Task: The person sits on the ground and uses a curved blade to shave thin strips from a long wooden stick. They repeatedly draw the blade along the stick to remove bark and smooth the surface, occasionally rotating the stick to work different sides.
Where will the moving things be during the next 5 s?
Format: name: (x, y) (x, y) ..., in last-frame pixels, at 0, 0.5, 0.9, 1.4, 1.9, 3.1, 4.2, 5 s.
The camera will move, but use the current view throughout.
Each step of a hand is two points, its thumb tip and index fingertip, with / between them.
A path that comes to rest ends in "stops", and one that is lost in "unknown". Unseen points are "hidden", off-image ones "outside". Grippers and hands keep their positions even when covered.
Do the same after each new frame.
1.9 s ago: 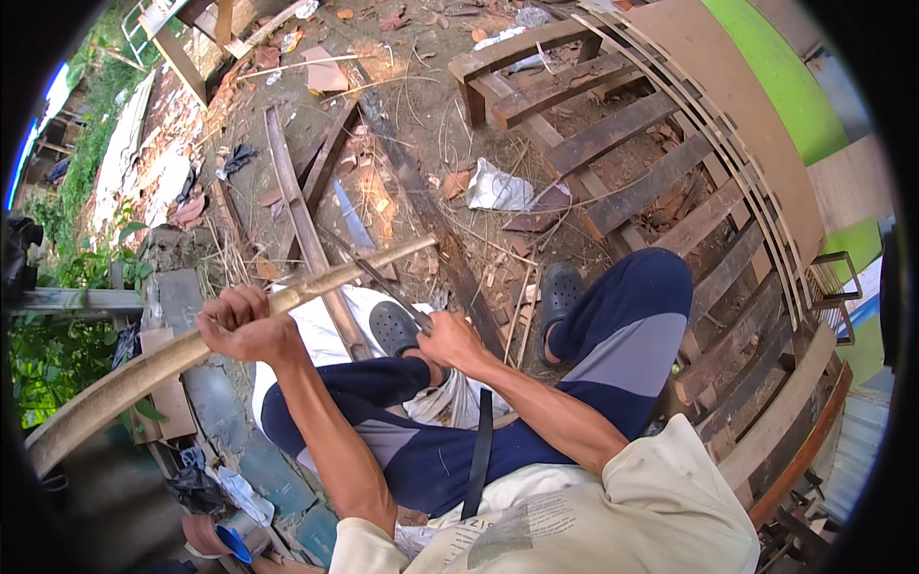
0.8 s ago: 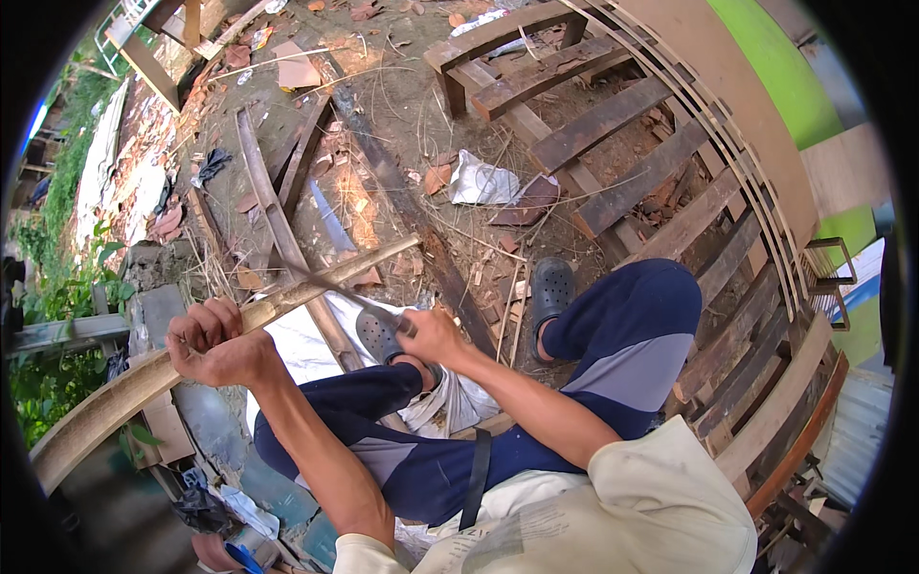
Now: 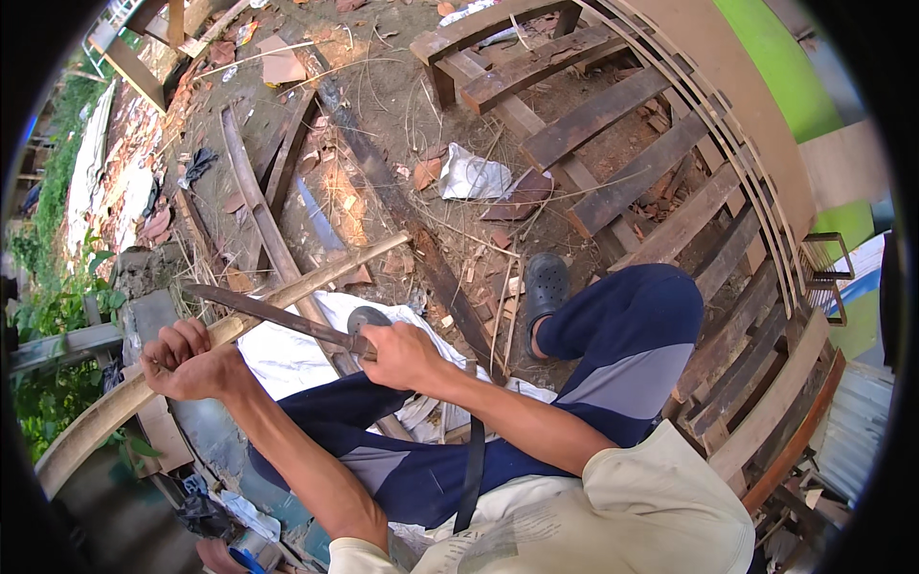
long split bamboo stick: (234, 326) (236, 317) (235, 318) (239, 313) (245, 301) (234, 299) (242, 303) (234, 300)
machete with wooden handle: (290, 320) (340, 298) (311, 307) (357, 293) (406, 281) (403, 261) (372, 258) (431, 264)
left hand: (139, 354)/(170, 365) (138, 340)/(172, 353) (141, 338)/(174, 352) (142, 336)/(173, 350) (139, 320)/(169, 338) (138, 313)/(164, 329) (145, 332)/(170, 343) (141, 320)/(165, 335)
right hand: (372, 355)/(380, 343) (395, 337)/(400, 331) (387, 340)/(394, 331) (396, 323)/(403, 315) (432, 307)/(434, 302) (432, 304)/(438, 305) (400, 300)/(405, 297) (444, 301)/(452, 300)

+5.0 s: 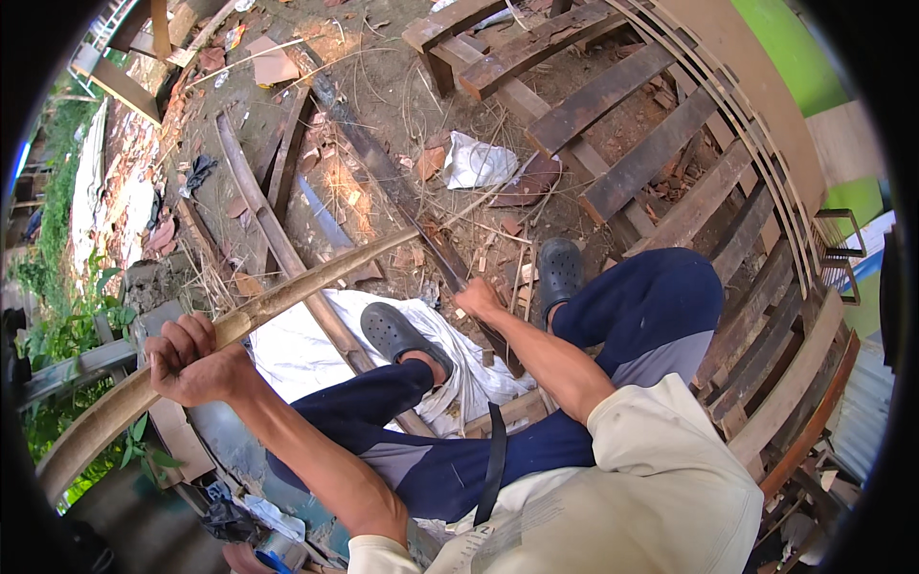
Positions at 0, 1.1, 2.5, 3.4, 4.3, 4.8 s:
long split bamboo stick: (238, 321) (237, 340) (232, 391) (240, 395) (227, 394) (206, 393)
machete with wooden handle: (438, 258) (448, 264) (411, 269) (322, 311) (431, 256) (370, 297)
left hand: (149, 354)/(175, 365) (160, 358)/(185, 367) (164, 457)/(202, 431) (180, 474)/(213, 439) (186, 506)/(191, 440) (160, 480)/(163, 407)
right hand: (454, 295)/(462, 293) (468, 292)/(474, 302) (432, 332)/(453, 303) (382, 361)/(385, 353) (447, 309)/(457, 304) (400, 341)/(413, 322)

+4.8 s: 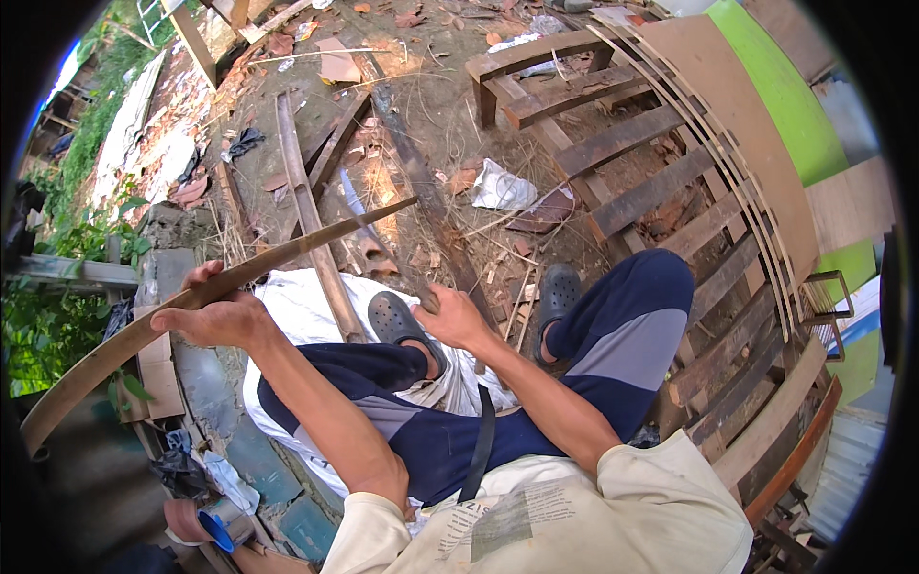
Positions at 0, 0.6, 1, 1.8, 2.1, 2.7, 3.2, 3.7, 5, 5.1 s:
long split bamboo stick: (237, 277) (247, 289) (250, 288) (258, 284) (263, 283) (261, 285) (272, 278) (274, 270) (266, 257) (258, 269)
machete with wooden handle: (398, 263) (388, 274) (391, 267) (376, 276) (333, 273) (343, 275) (390, 264) (444, 256) (473, 244) (466, 243)
left hand: (151, 337)/(183, 282) (140, 356)/(173, 304) (125, 360)/(157, 306) (138, 353)/(186, 293) (141, 353)/(189, 295) (140, 353)/(189, 296) (142, 348)/(193, 290) (135, 340)/(186, 282) (116, 310)/(161, 276) (117, 319)/(159, 287)
right hand: (415, 306)/(428, 296) (420, 318)/(428, 309) (431, 321)/(440, 314) (409, 329)/(413, 322) (396, 329)/(404, 323) (404, 333)/(412, 326) (428, 307)/(437, 306) (454, 292)/(459, 289) (487, 275)/(489, 274) (482, 271)/(485, 272)

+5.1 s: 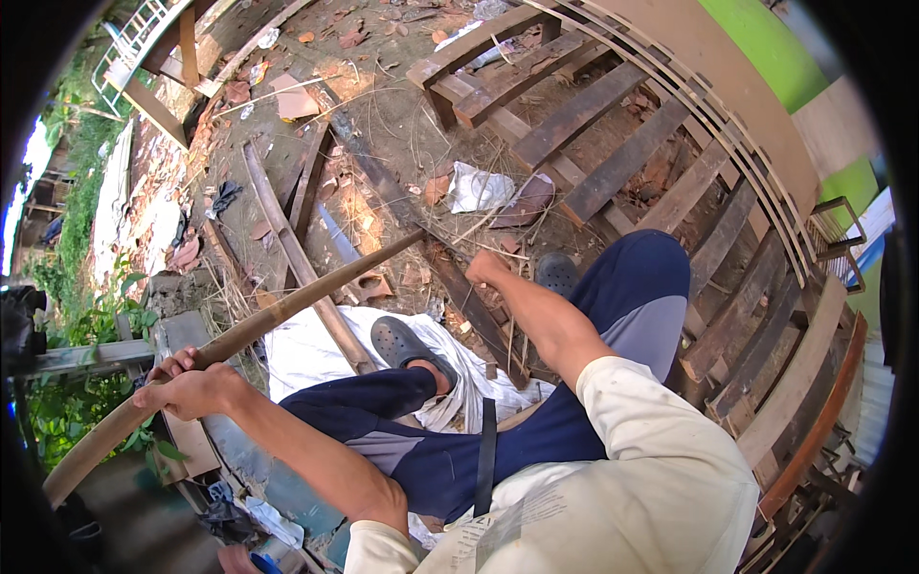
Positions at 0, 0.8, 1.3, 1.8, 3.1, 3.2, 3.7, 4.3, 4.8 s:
long split bamboo stick: (241, 333) (237, 383) (248, 380) (272, 309) (181, 168) (117, 186) (179, 274) (207, 364) (234, 371)
machete with wooden handle: (455, 250) (458, 237) (434, 269) (454, 141) (546, 21) (546, 27) (455, 79) (315, 282) (292, 332)
left hand: (129, 405)/(159, 369) (175, 447)/(193, 413) (177, 423)/(190, 407) (187, 435)/(181, 413) (173, 26)/(196, 64) unknown
right hand: (476, 275)/(480, 275) (485, 271)/(508, 267) (453, 308)/(467, 312) (442, 203)/(460, 199) (488, 107)/(505, 105) (496, 102)/(512, 100) (456, 163)/(470, 156) (384, 339)/(396, 315) (362, 367)/(380, 355)

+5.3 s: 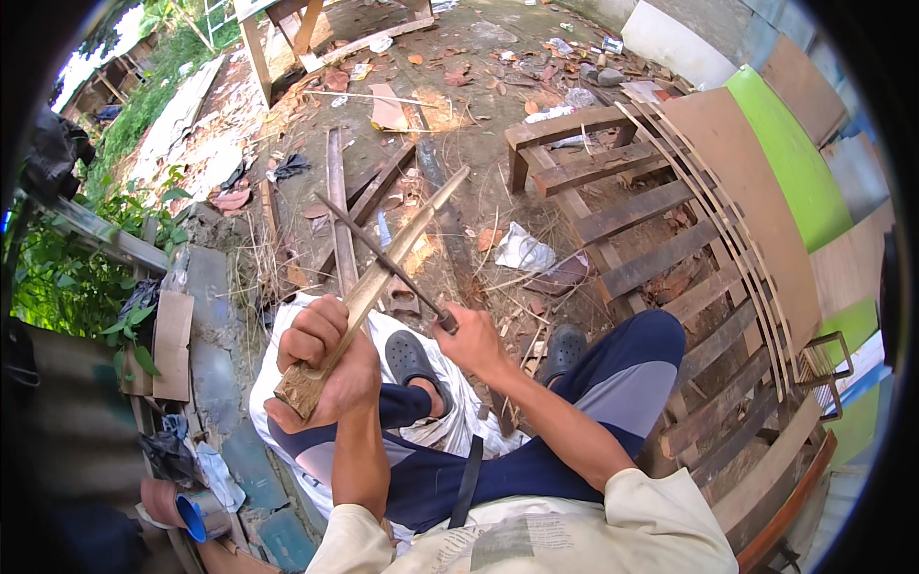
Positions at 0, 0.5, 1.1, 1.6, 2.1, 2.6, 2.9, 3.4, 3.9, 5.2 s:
long split bamboo stick: (368, 287) (366, 282) (365, 276) (369, 279) (357, 272) (335, 273) (331, 276) (318, 272) (351, 280) (345, 279)
machete with wooden handle: (393, 267) (404, 264) (406, 265) (424, 253) (364, 288) (367, 275) (416, 240) (423, 250) (422, 268) (419, 261)
right hand: (433, 330)/(444, 327) (433, 336)/(445, 335) (429, 338)/(436, 348) (457, 303)/(468, 305) (426, 327)/(435, 319) (421, 311)/(430, 305) (441, 288)/(449, 297) (446, 302)/(460, 301) (439, 326)/(450, 324) (446, 314)/(452, 311)

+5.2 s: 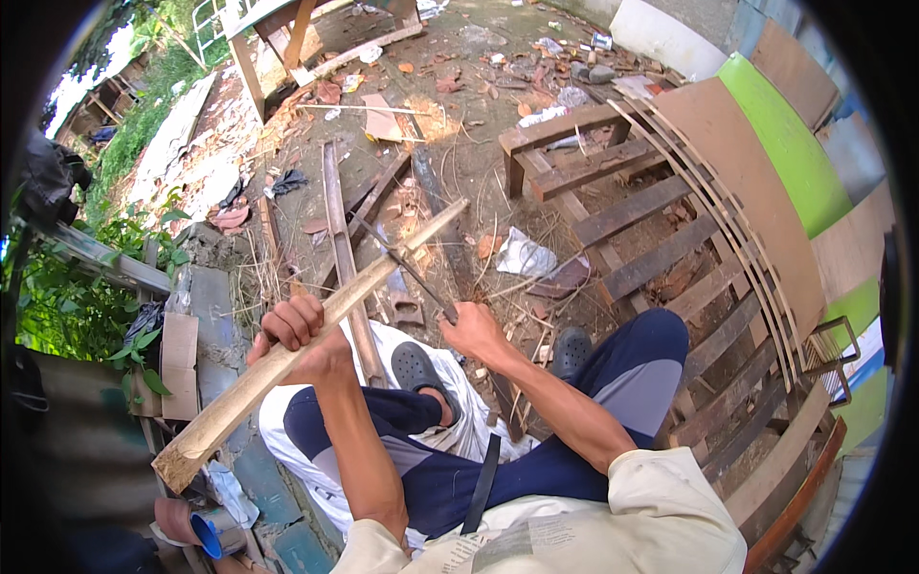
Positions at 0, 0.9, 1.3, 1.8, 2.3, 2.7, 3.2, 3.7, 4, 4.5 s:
long split bamboo stick: (342, 301) (267, 194) (250, 243) (265, 285) (283, 290) (318, 281) (334, 291) (347, 288) stops
machete with wooden handle: (416, 276) (407, 238) (406, 256) (352, 280) (366, 283) (382, 281) (358, 287) (409, 270) (410, 288) (473, 277)
left hand: (259, 346)/(292, 356) (117, 237)/(190, 163) (228, 249)/(266, 227) (255, 255)/(266, 274) (272, 268)/(284, 283) (259, 279)/(275, 290) (269, 304)/(281, 310) (273, 307)/(284, 312) (279, 311)/(289, 315) (272, 313)/(282, 317)
right hand: (447, 327)/(453, 323) (420, 289)/(444, 281) (419, 304)/(447, 300) (398, 339)/(420, 329) (416, 342)/(429, 332) (426, 339)/(441, 331) (417, 341)/(426, 326) (442, 327)/(454, 317) (441, 334)/(451, 326) (482, 321)/(490, 319)

